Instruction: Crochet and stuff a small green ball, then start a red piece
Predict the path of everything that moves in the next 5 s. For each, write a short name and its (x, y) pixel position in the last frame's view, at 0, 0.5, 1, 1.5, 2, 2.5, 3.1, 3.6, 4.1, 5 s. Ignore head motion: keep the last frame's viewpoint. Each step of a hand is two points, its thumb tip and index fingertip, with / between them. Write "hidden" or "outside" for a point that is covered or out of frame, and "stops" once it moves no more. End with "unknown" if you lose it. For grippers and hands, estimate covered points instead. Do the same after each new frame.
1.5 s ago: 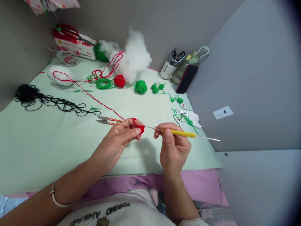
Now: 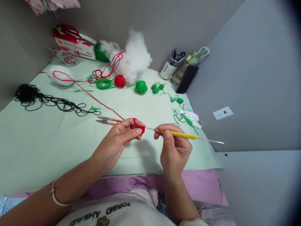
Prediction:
yellow-handled crochet hook: (180, 135) (177, 145) (176, 143) (177, 142) (177, 144) (181, 144) (183, 144) (182, 144) (180, 147) (172, 142)
small red crochet piece with yarn: (141, 129) (141, 130) (143, 131) (145, 133) (143, 131) (142, 130) (142, 130) (142, 131) (142, 131) (148, 138)
left hand: (144, 129)/(144, 128) (146, 130)/(143, 128) (146, 130)/(146, 120) (148, 132)/(147, 122) (146, 128)/(144, 130) (144, 127)/(142, 130) (145, 127)/(145, 128) (144, 127)/(144, 129) (144, 129)/(143, 131) (150, 137)/(140, 134)
right hand: (165, 130)/(159, 129) (159, 136)/(154, 133) (159, 134)/(154, 132) (160, 134)/(156, 132) (161, 135)/(155, 132) (165, 136)/(160, 133) (167, 136)/(162, 133) (166, 136)/(159, 135) (163, 137)/(157, 136) (154, 136)/(149, 135)

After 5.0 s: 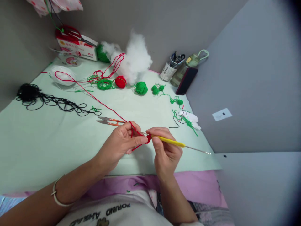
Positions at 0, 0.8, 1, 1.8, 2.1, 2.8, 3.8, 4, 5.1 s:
yellow-handled crochet hook: (171, 142) (180, 142) (187, 186) (181, 190) (197, 177) (176, 177) (164, 173) (186, 156) (164, 161)
small red crochet piece with yarn: (148, 138) (153, 139) (131, 177) (167, 150) (168, 153) (157, 148) (143, 145) stops
right hand: (154, 136)/(149, 135) (165, 145)/(159, 144) (144, 188)/(137, 192) (173, 162)/(162, 158) (174, 156)/(178, 156) (161, 153)/(160, 149) (152, 151)/(146, 148) (163, 146)/(158, 147) (148, 144)/(143, 141)

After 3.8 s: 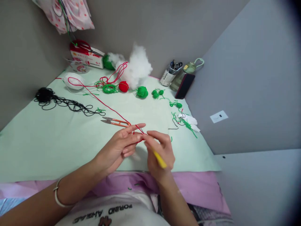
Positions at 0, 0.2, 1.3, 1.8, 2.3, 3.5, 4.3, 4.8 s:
yellow-handled crochet hook: (159, 159) (178, 145) (160, 151) (171, 136) (165, 132) (146, 159) (164, 142) (162, 146)
small red crochet piece with yarn: (142, 137) (142, 135) (144, 137) (138, 133) (142, 134) (139, 132) stops
right hand: (149, 143)/(144, 138) (159, 138)/(154, 137) (147, 138)/(142, 133) (159, 133)/(155, 133) (155, 131)/(150, 131) (143, 142)/(135, 136) (149, 135)/(144, 131) (149, 138)/(144, 133)

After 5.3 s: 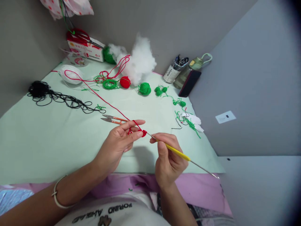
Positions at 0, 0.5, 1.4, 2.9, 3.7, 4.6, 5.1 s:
yellow-handled crochet hook: (176, 151) (175, 146) (176, 148) (169, 158) (160, 166) (171, 152) (178, 142)
left hand: (145, 130)/(145, 123) (148, 133)/(144, 133) (143, 130)/(143, 122) (148, 134)/(144, 120) (143, 133)/(140, 116) (145, 131)/(147, 123) (144, 132)/(148, 126)
right hand: (161, 142)/(154, 139) (160, 138)/(155, 136) (160, 139)/(154, 136) (153, 141)/(149, 137) (148, 146)/(141, 139) (154, 140)/(148, 136) (160, 136)/(154, 134)

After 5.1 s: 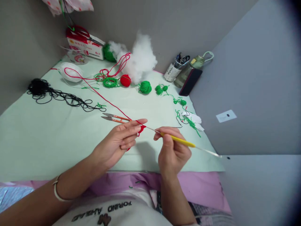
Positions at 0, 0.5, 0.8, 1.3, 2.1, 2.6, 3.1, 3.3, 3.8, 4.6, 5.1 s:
yellow-handled crochet hook: (179, 140) (176, 134) (179, 144) (175, 151) (170, 150) (179, 141) (172, 142) (177, 133) (172, 137) (168, 144) (175, 147)
small red crochet piece with yarn: (142, 129) (147, 133) (146, 133) (144, 133) (145, 133) (141, 133) (145, 134) (144, 137) (147, 133) (148, 136) (152, 141)
left hand: (145, 130)/(149, 124) (148, 132)/(148, 123) (146, 131)/(147, 123) (145, 132)/(147, 122) (146, 132)/(145, 119) (143, 131)/(145, 122) (149, 132)/(149, 119) (148, 135)/(152, 125) (151, 137)/(149, 118) (151, 133)/(150, 122) (141, 134)/(143, 127)
right hand: (161, 134)/(155, 132) (164, 131)/(157, 131) (163, 138)/(156, 134) (157, 140)/(149, 138) (152, 139)/(146, 135) (165, 135)/(160, 134) (157, 135)/(152, 133) (168, 130)/(162, 131) (157, 132)/(153, 129) (149, 136)/(150, 134) (149, 139)/(153, 142)

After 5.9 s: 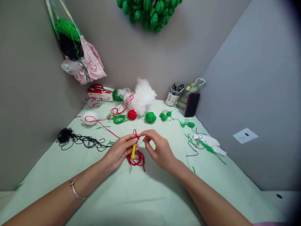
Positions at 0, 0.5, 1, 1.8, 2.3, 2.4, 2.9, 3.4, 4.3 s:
yellow-handled crochet hook: (134, 151) (127, 147) (127, 151) (132, 148) (132, 149) (131, 150) (129, 151) stops
small red crochet piece with yarn: (138, 137) (134, 139) (134, 143) (136, 143) (136, 142) (137, 143) (135, 141) stops
left hand: (141, 140)/(140, 138) (135, 136)/(132, 137) (136, 141)/(136, 144) (138, 142)/(135, 144) (137, 143)/(136, 144) (137, 143)/(136, 144) (137, 140)/(134, 143) (137, 139)/(135, 143) (137, 139)/(132, 143)
right hand: (146, 141)/(140, 136) (139, 140)/(138, 143) (137, 140)/(136, 144) (138, 141)/(136, 144) (134, 140)/(137, 143) (134, 140)/(138, 143) (135, 142)/(136, 142) (137, 142)/(133, 142) (138, 141)/(136, 144)

